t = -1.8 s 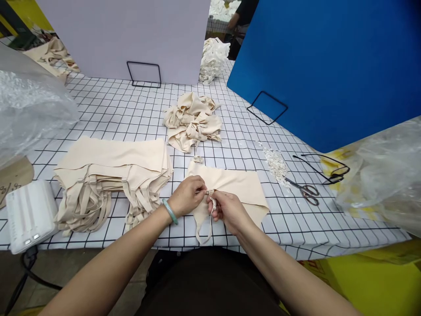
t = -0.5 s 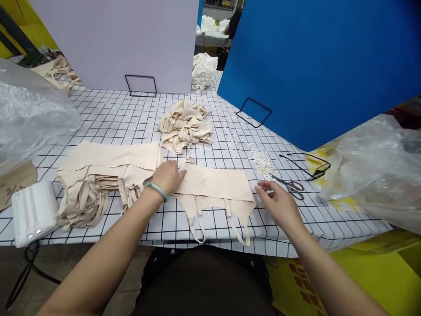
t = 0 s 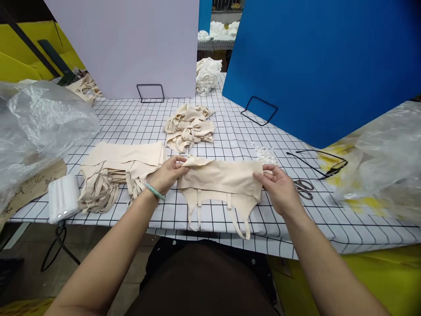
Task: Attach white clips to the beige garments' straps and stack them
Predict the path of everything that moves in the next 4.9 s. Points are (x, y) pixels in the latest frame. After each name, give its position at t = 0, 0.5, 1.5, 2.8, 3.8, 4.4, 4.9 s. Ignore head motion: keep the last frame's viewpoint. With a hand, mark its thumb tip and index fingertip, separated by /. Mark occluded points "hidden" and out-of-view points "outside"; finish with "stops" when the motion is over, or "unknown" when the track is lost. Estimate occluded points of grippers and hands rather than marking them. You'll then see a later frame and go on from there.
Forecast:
beige strapped garment: (220, 181) hidden (119, 162) (125, 157) stops
beige strapped garment: hidden hidden hidden (215, 173) (269, 190) (217, 184) (230, 180)
left hand: (191, 169)/(187, 164) outside (97, 149)/(97, 146) (187, 166)/(192, 163) (221, 182)/(216, 191) (198, 193)/(194, 173) (197, 181)/(199, 161)
right hand: (253, 172)/(258, 169) (227, 83)/(235, 75) (150, 148)/(155, 140) (239, 199)/(229, 195) (321, 165)/(316, 167) (236, 196)/(236, 190) (268, 177)/(263, 179)

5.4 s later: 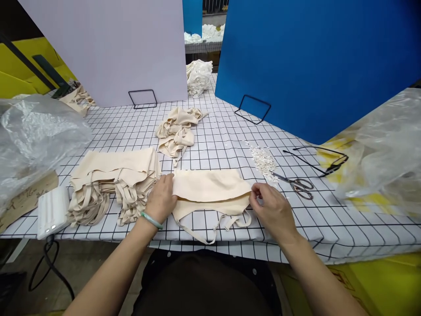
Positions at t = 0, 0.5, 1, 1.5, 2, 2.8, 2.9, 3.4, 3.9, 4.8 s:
left hand: (170, 193)/(176, 181) (172, 181)/(170, 174) (199, 195)/(209, 186) (230, 213)/(240, 210) (236, 221)/(243, 213) (238, 225)/(245, 214) (239, 225)/(246, 217) (243, 235)/(249, 221) (246, 237)/(251, 221) (246, 231)/(252, 220)
right hand: (253, 193)/(250, 193) (243, 176)/(246, 178) (246, 202)/(252, 206) (268, 265)/(276, 285) (263, 273)/(265, 281) (253, 252)/(253, 242) (258, 258)/(264, 244) (254, 261)/(258, 262) (262, 270)/(251, 280) (268, 247)/(255, 240)

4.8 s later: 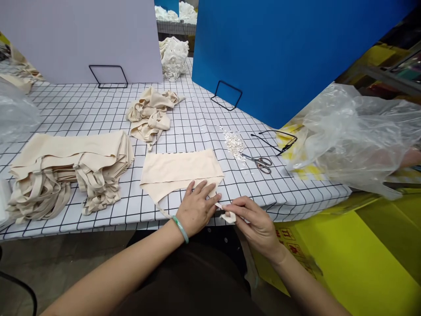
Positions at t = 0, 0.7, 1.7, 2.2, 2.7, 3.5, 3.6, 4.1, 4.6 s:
beige strapped garment: (182, 171) (180, 171) (179, 165) (178, 164) (177, 163) (177, 162) (177, 162) (183, 174) (184, 171)
left hand: (216, 204)/(222, 195) (218, 203)/(221, 195) (191, 176)/(196, 180) (193, 175)/(198, 177) (194, 174)/(198, 175) (192, 169)/(198, 174) (193, 169)/(197, 174) (204, 171)/(209, 159) (161, 167)/(168, 164)
right hand: (232, 212)/(221, 207) (242, 173)/(238, 171) (202, 179)/(203, 187) (198, 169)/(198, 177) (200, 165)/(199, 173) (197, 168)/(196, 174) (198, 168)/(197, 174) (213, 210)/(212, 205) (189, 218)/(184, 214)

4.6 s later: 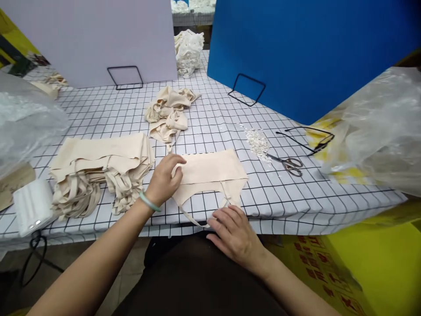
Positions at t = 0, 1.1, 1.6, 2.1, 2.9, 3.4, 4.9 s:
beige strapped garment: (208, 173) (191, 177) (186, 176) (201, 173) (201, 169) (204, 174) (142, 138)
left hand: (185, 168)/(192, 166) (180, 209)/(184, 210) (179, 209)/(184, 209) (184, 185)/(188, 186) (182, 176)/(188, 180) (185, 173)/(191, 167) (24, 122)/(42, 109)
right hand: (215, 223)/(210, 218) (177, 155)/(180, 157) (181, 145)/(181, 152) (190, 190)/(191, 198) (188, 179)/(186, 184) (188, 193)/(189, 193) (203, 101)/(207, 84)

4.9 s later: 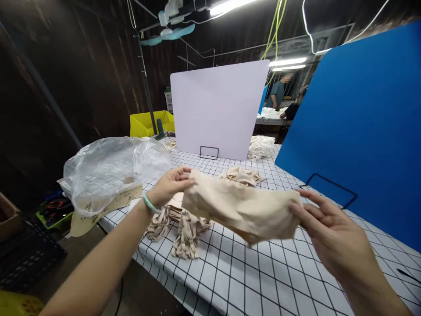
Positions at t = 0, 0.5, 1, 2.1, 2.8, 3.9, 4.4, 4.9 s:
beige strapped garment: (240, 209) (182, 204) (187, 202) (190, 205) (186, 204) (186, 201) (186, 196) (186, 196)
left hand: (198, 183)/(197, 175) (160, 183)/(160, 178) (168, 184)/(168, 180) (201, 204)/(203, 195) unknown
right hand: (293, 204)/(294, 190) (207, 188)/(212, 186) (209, 194)/(212, 192) (191, 238)/(197, 239) (193, 236)/(193, 229) (169, 199)/(171, 192) (172, 195)/(174, 188) (267, 235)/(270, 238)

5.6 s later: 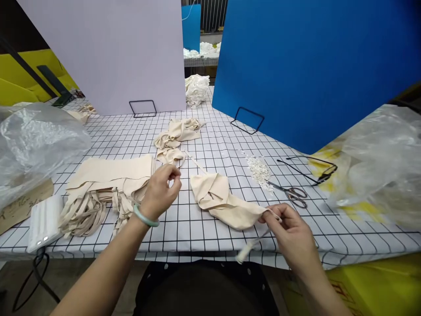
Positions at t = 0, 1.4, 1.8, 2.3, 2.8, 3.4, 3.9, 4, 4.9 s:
beige strapped garment: (225, 202) (200, 206) (198, 210) (210, 213) (220, 208) (232, 221) (211, 202) (212, 202) (212, 208)
left hand: (183, 177)/(185, 179) (177, 235)/(170, 237) (147, 232)/(146, 239) (150, 208)/(158, 201) (203, 220)/(217, 187) (169, 206)/(167, 200) (188, 211)/(188, 204) (191, 205)/(190, 203) (182, 202)/(182, 186)
right hand: (260, 209)/(272, 220) (228, 222)/(229, 224) (219, 224)/(222, 228) (165, 197)/(173, 187) (242, 174)/(247, 172) (295, 179)/(296, 168) (253, 208)/(253, 202) (248, 209)/(248, 201) (235, 187)/(240, 191)

